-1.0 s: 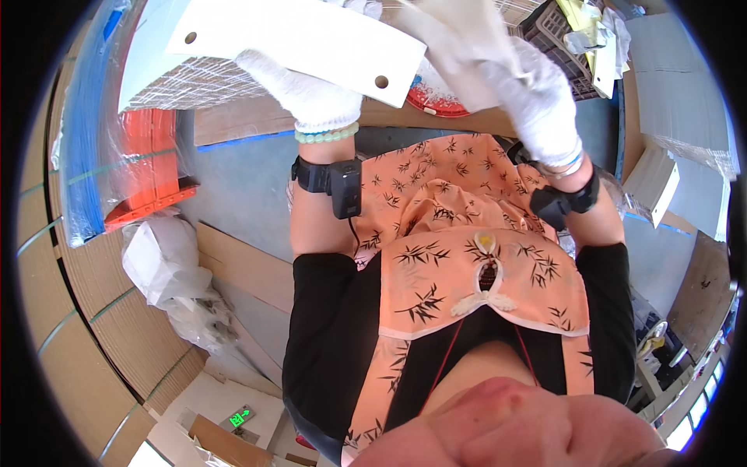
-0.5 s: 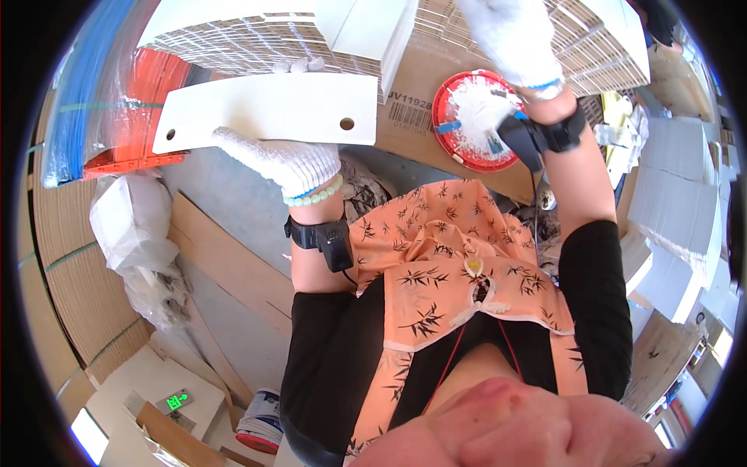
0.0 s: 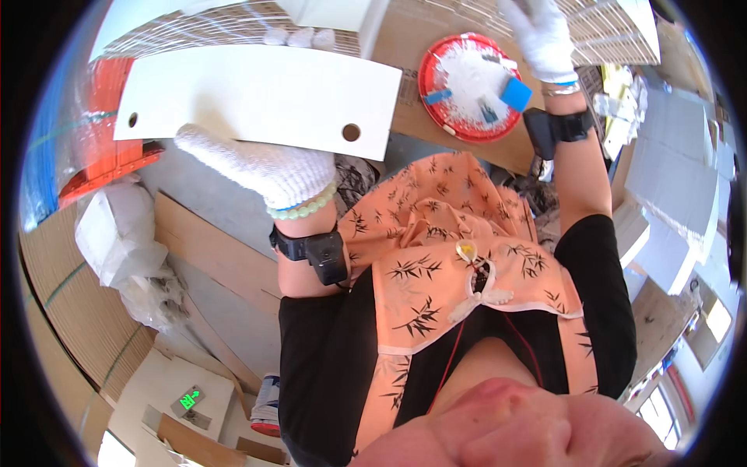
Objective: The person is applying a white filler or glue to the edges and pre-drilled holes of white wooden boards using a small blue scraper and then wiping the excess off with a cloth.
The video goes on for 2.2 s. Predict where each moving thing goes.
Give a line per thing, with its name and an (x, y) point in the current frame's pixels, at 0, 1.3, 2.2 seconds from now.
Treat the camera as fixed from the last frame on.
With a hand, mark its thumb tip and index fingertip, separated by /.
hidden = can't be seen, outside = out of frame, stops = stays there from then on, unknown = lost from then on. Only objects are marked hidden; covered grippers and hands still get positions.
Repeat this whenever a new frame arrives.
white board with two holes: (251, 97) (341, 76) (309, 88)
small blue scraper: (488, 112) (476, 90) (489, 117)
left hand: (177, 150)/(229, 42) (242, 87)/(349, 13) (227, 95)/(290, 18)
right hand: (504, 5)/outside (483, 100)/(473, 81) (523, 120)/(493, 94)

